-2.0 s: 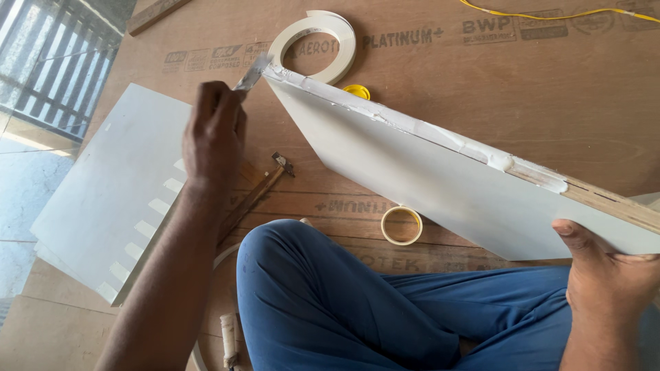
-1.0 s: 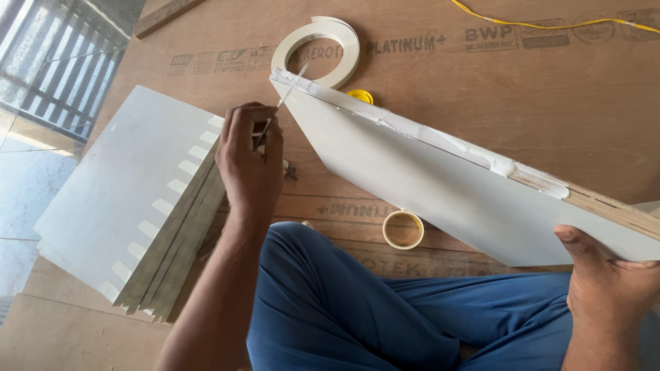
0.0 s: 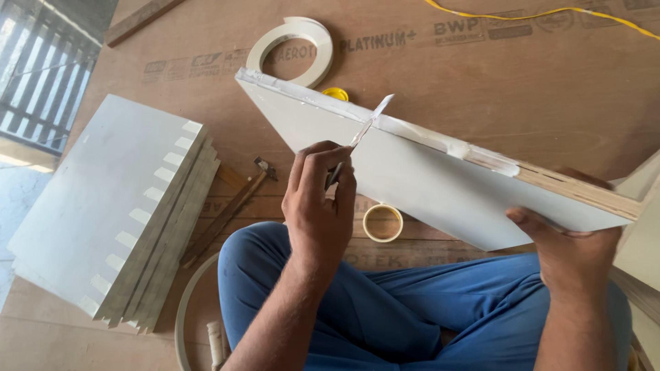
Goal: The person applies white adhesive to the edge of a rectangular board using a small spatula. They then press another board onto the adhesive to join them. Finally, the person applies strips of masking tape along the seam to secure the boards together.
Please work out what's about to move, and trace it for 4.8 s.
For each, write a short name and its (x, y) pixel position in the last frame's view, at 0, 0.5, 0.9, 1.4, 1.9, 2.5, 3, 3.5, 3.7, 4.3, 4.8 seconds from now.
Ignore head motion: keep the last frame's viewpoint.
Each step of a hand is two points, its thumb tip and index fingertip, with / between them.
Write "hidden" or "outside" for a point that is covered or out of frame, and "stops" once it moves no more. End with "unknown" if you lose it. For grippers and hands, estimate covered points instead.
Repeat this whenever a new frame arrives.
white laminated plywood board: (425, 170) (393, 158) (387, 155) (386, 156) (389, 153) (389, 153) (384, 154) (375, 149) (378, 146) (372, 149) (369, 154)
small flat spatula: (363, 132) (315, 121) (431, 161) (379, 165) (480, 204) (485, 233) (532, 243) (480, 221) (510, 229) (447, 160) (560, 243)
left hand: (351, 170)/(348, 158) (306, 147)/(305, 140) (402, 192)/(401, 181) (352, 191)/(351, 191) (445, 231)/(445, 216) (439, 255)/(444, 252) (484, 270)/(492, 255) (455, 264)/(459, 252) (483, 271)/(489, 251) (427, 200)/(430, 176) (525, 281)/(528, 255)
right hand: (518, 213)/(546, 187) (477, 212)/(495, 196) (470, 216)/(491, 198) (468, 211)/(480, 196) (467, 212)/(475, 198) (462, 211)/(475, 197) (461, 210)/(472, 201) (458, 209)/(479, 194) (464, 213)/(481, 195) (466, 216)/(479, 200) (460, 217)/(468, 207)

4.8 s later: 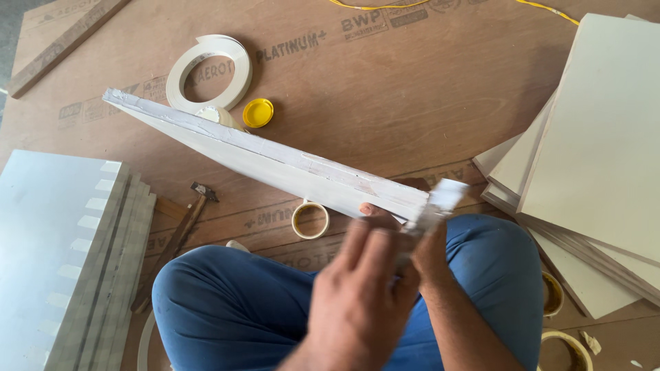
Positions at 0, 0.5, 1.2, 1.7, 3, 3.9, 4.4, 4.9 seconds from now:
white laminated plywood board: (276, 165) (281, 160) (277, 163) (278, 165) (291, 167) (286, 164) (289, 163) (282, 167)
small flat spatula: (427, 218) (369, 214) (348, 189) (292, 191) (342, 222) (378, 206) (372, 234) (431, 238)
left hand: (406, 259)/(401, 236) (348, 244)/(344, 244) (337, 242)/(335, 230) (292, 234)/(287, 215) (311, 254)/(312, 240) (353, 249)/(346, 228) (336, 266)/(334, 253) (378, 271)/(378, 259)

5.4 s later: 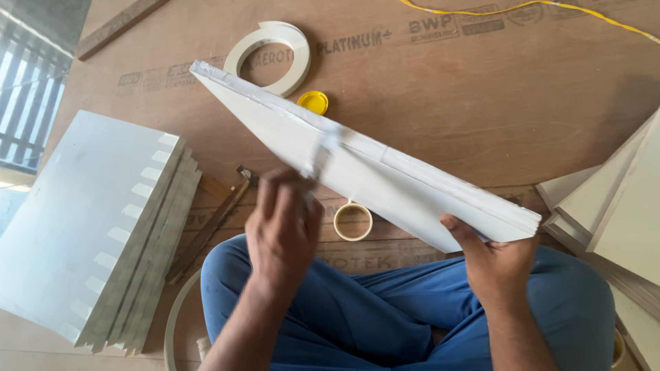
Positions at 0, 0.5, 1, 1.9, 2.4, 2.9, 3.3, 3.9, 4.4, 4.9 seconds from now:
white laminated plywood board: (363, 165) (366, 166) (371, 164) stops
small flat spatula: (320, 161) (274, 131) (222, 87) (180, 86) (183, 85) (173, 80) (168, 74) (205, 87) (256, 108) (246, 113)
left hand: (308, 197)/(306, 184) (263, 160)/(259, 147) (225, 111)/(216, 102) (176, 111)/(171, 105) (175, 109)/(168, 107) (169, 107)/(163, 100) (165, 101)/(156, 89) (211, 106)/(202, 92) (254, 136)/(248, 128) (244, 145)/(239, 135)
right hand: (446, 220)/(459, 197) (448, 220)/(464, 196) (452, 220)/(469, 202) (457, 219)/(478, 200) (455, 217)/(473, 203) (456, 220)/(476, 201) (456, 217)/(473, 204) stops

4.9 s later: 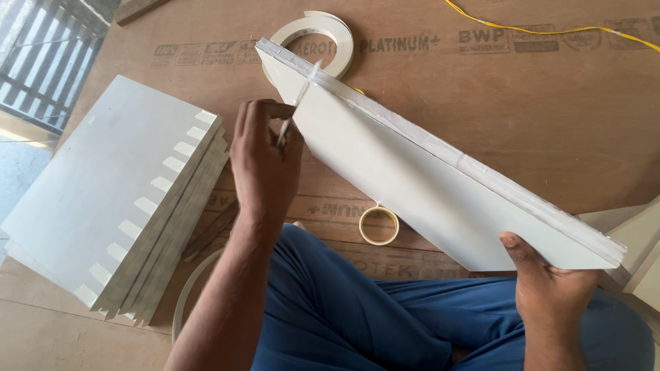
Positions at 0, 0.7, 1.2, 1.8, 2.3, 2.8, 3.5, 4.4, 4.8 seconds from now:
white laminated plywood board: (423, 168) (422, 167) (420, 167) (420, 168) (401, 161) (407, 161) (393, 155) stops
small flat spatula: (301, 97) (292, 65) (444, 165) (301, 77) (564, 246) (536, 262) (533, 239) (589, 299) (516, 190)
left hand: (293, 129)/(290, 119) (282, 88)/(285, 70) (411, 199)/(412, 177) (296, 102)/(299, 85) (489, 272)/(506, 253) (461, 279)/(473, 277) (470, 276)/(491, 255) (526, 315)/(548, 302) (468, 229)/(492, 203)
right hand: (504, 234)/(523, 219) (504, 235)/(522, 218) (503, 235)/(519, 220) (502, 236)/(519, 217) (496, 233)/(513, 223) (493, 233)/(502, 217) (486, 230)/(495, 216) stops

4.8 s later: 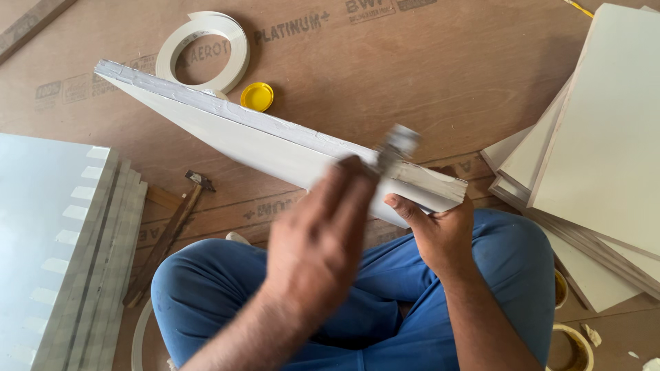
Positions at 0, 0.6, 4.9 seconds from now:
small flat spatula: (388, 157) (472, 209) (105, 138)
left hand: (357, 205)/(368, 175) (419, 253)/(432, 239) (146, 325)/(131, 324)

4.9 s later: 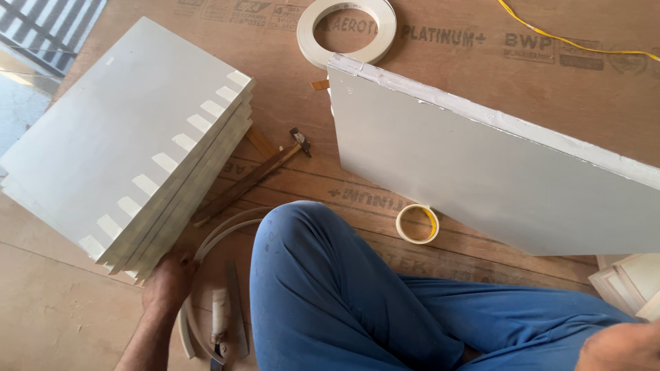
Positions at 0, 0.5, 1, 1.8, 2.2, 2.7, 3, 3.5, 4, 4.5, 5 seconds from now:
white laminated plywood board: hidden (506, 167) (505, 163) (525, 175) (510, 168) (515, 171) (513, 171) (516, 170) stops
left hand: (202, 260)/(187, 253) (432, 150)/(348, 103) (525, 148)/(442, 95) (339, 121)/(375, 52) (408, 157)/(374, 108) (431, 133)/(361, 84) (387, 115)/(325, 90) (478, 167)/(442, 99) (497, 221)/(467, 151) (417, 210)/(519, 218) outside/(505, 332)

